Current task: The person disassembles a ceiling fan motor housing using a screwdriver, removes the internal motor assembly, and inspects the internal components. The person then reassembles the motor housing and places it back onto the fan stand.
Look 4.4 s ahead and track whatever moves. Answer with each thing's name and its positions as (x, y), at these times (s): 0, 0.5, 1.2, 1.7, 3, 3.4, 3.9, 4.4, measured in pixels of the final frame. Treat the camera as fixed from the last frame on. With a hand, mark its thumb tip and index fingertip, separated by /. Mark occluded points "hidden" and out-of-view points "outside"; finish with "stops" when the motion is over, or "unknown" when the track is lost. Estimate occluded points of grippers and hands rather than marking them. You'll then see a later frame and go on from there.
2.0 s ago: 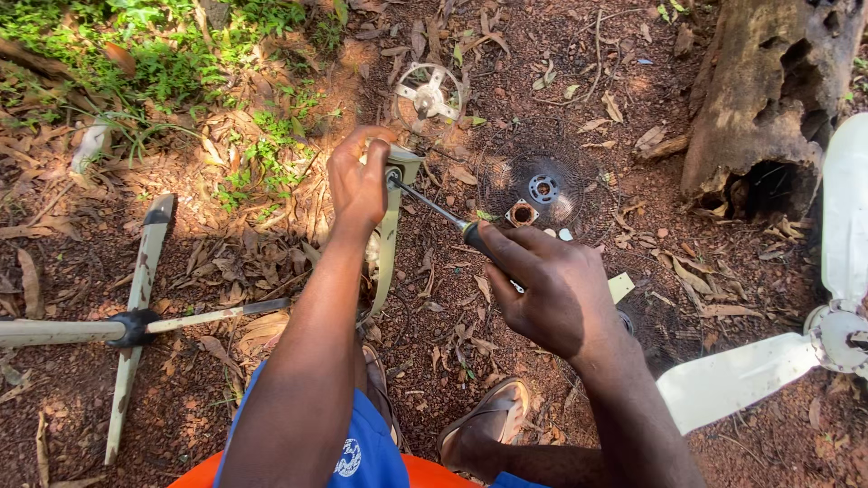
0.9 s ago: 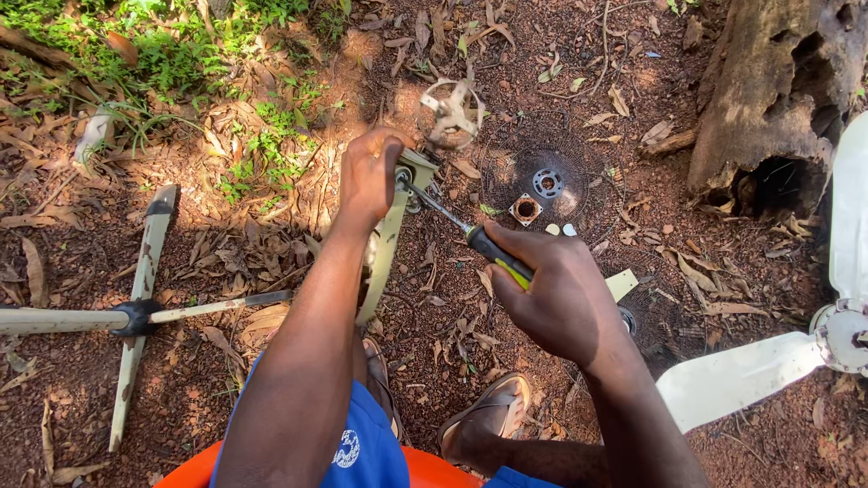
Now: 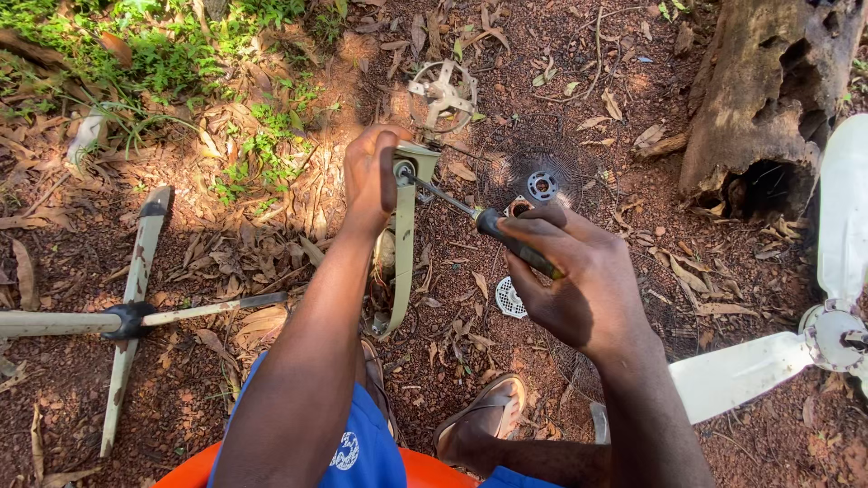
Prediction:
left hand: (393, 137)/(407, 143) (388, 133)/(402, 138) (394, 136)/(407, 146) (391, 135)/(407, 148) (390, 143)/(400, 152) (392, 138)/(402, 148) (385, 131)/(402, 142) (385, 142)/(396, 156)
right hand: (499, 248)/(495, 222) (518, 232)/(515, 235) (512, 240)/(520, 224) (493, 256)/(492, 237) (508, 249)/(508, 217) (516, 227)/(520, 229) (503, 236)/(537, 204) (502, 247)/(504, 225)

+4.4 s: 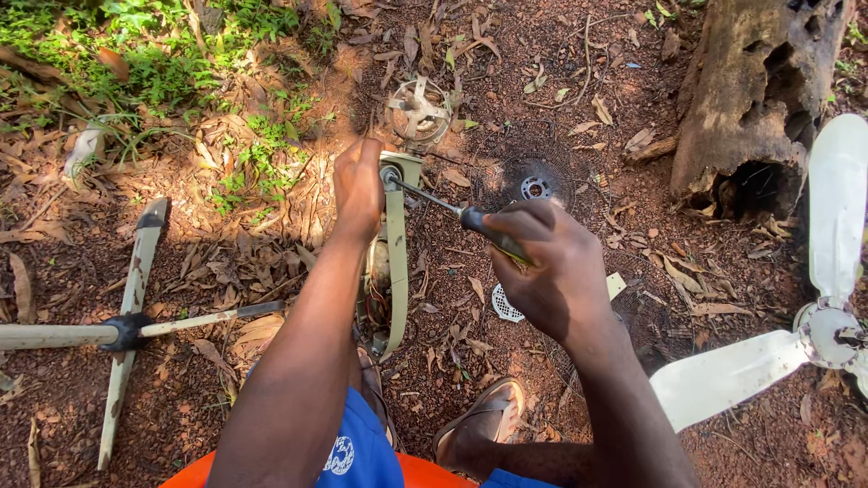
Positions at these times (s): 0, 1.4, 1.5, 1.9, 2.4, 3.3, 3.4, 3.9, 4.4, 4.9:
black and yellow screwdriver: (472, 218) (476, 223) (484, 223) (471, 228) (463, 234) (465, 220) (473, 226) (457, 226) (469, 221) (476, 214)
pale green fan housing with motor: (395, 202) (392, 198) (391, 196) (388, 199) (388, 201) (383, 197) (387, 198) (377, 201) (386, 199) (389, 199)
left hand: (377, 150)/(388, 164) (374, 145)/(389, 148) (373, 141)/(387, 142) (371, 143)/(388, 144) (371, 142)/(388, 144) (364, 142)/(382, 145) (364, 139)/(383, 143) (359, 142)/(376, 147) (371, 143)/(379, 146) (373, 141)/(382, 145)
right hand: (492, 250)/(493, 228) (496, 229)/(494, 215) (517, 228)/(510, 209) (485, 246)/(483, 235) (468, 254)/(465, 230) (478, 232)/(490, 211) (500, 229)/(510, 217) (472, 240)/(481, 223) (484, 241)/(487, 215) (500, 227)/(510, 225)

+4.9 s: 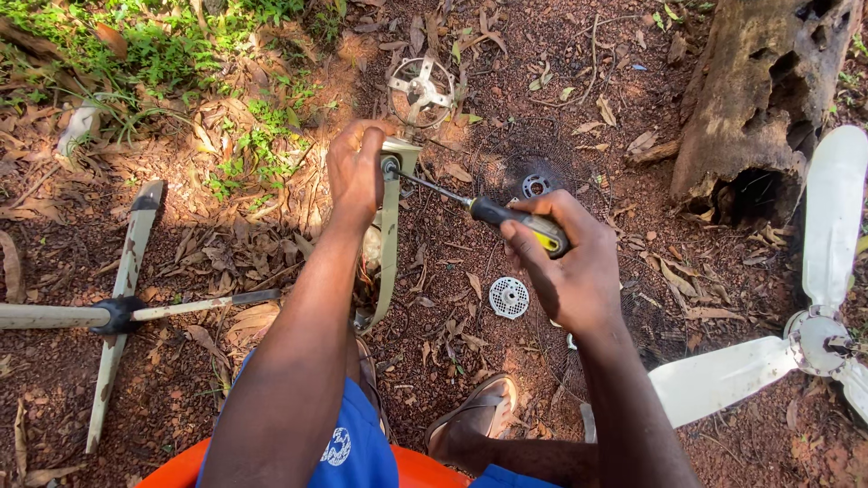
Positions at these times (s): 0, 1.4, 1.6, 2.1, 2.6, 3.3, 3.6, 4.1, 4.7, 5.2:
right hand: (507, 223)/(516, 221) (546, 214)/(532, 204) (527, 211)/(513, 232) (530, 203)/(530, 220) (513, 238)/(535, 216) (505, 240)/(518, 225) (534, 214)/(532, 203) (513, 238)/(528, 217) (509, 239)/(520, 228) (524, 232)/(518, 226)

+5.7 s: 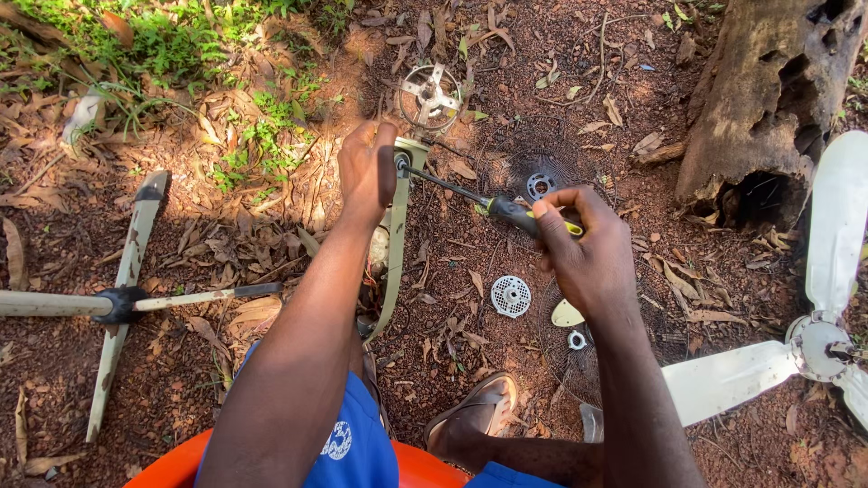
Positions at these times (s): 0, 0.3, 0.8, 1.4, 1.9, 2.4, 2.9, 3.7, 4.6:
black and yellow screwdriver: (499, 209) (500, 207) (505, 208) (500, 202) (513, 206) (549, 198) (527, 190) (522, 189) (510, 206)
pale green fan housing with motor: (401, 190) (402, 193) (405, 191) (406, 191) (409, 192) (428, 180) (420, 178) (422, 172) (403, 176)
left hand: (393, 125)/(374, 124) (395, 124)/(374, 128) (400, 133)/(404, 147) (397, 118)/(382, 119) (403, 121)/(386, 120) (430, 147)/(416, 110) (406, 120)/(413, 138) (422, 117)/(409, 130) (407, 125)/(392, 135)
right hand: (539, 208)/(544, 212) (534, 212)/(538, 214) (542, 214)/(551, 210) (522, 224)/(537, 205) (562, 193)/(554, 202) (595, 191)/(587, 206) (570, 204)/(562, 199) (571, 200)/(558, 201) (553, 203)/(549, 205)

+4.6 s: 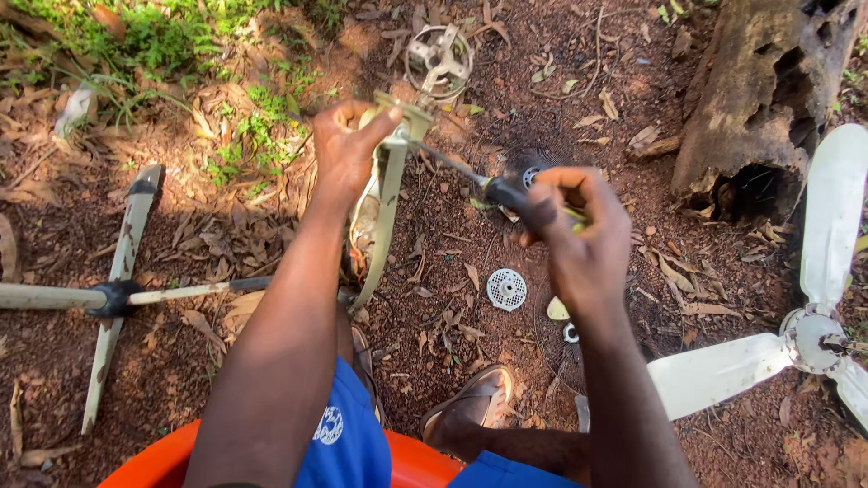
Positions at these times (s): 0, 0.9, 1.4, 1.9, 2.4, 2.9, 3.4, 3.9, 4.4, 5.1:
black and yellow screwdriver: (499, 192) (489, 180) (493, 178) (492, 174) (502, 184) (506, 184) (507, 174) (512, 171) (511, 184) (513, 183)
left hand: (398, 113)/(384, 124) (370, 98)/(367, 125) (371, 96)/(370, 125) (362, 93)/(370, 116) (383, 99)/(376, 120) (387, 101)/(382, 123) (386, 99)/(380, 124) (391, 100)/(384, 126) stops
right hand: (541, 188)/(538, 191) (514, 214)/(532, 198) (524, 199)/(548, 178) (524, 208)/(559, 179) (547, 193)/(561, 176) (560, 184)/(559, 175) (554, 184)/(561, 173) (545, 189)/(571, 171) (568, 183)/(581, 171) (572, 178)/(570, 180)

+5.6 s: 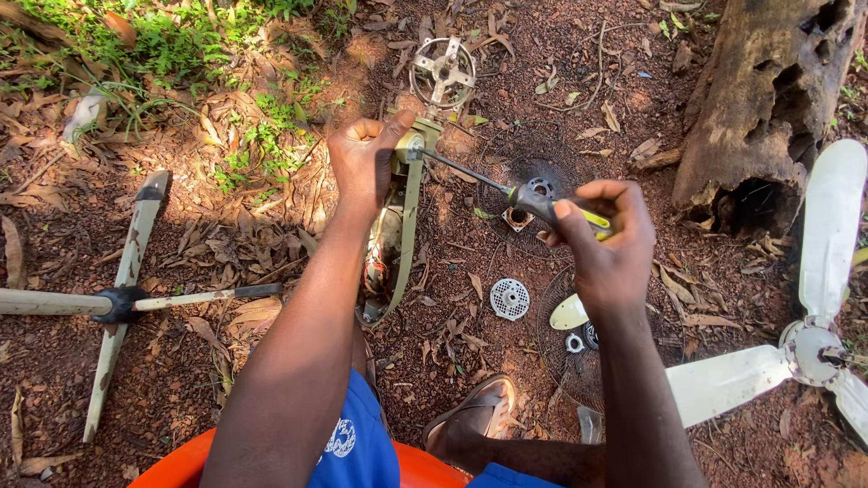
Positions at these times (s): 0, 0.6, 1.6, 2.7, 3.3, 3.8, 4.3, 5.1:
black and yellow screwdriver: (522, 198) (526, 185) (527, 198) (529, 187) (527, 184) (516, 190) (638, 140) (566, 165)
pale green fan housing with motor: (412, 174) (412, 172) (417, 177) (416, 178) (411, 171) (406, 172) (415, 166) (492, 182)
left hand: (410, 115)/(399, 139) (406, 114)/(397, 139) (413, 117)/(402, 141) (415, 119)/(401, 146) (407, 115)/(394, 142) (402, 113)/(384, 153) (403, 103)/(396, 134) (448, 129)/(461, 159)
right hand: (559, 206)/(579, 191) (562, 214)/(594, 188) (591, 195)/(579, 203) (558, 219)/(607, 177) (579, 213)/(572, 201) (566, 210)/(563, 197) (670, 197)/(696, 198) (522, 176)/(518, 150)

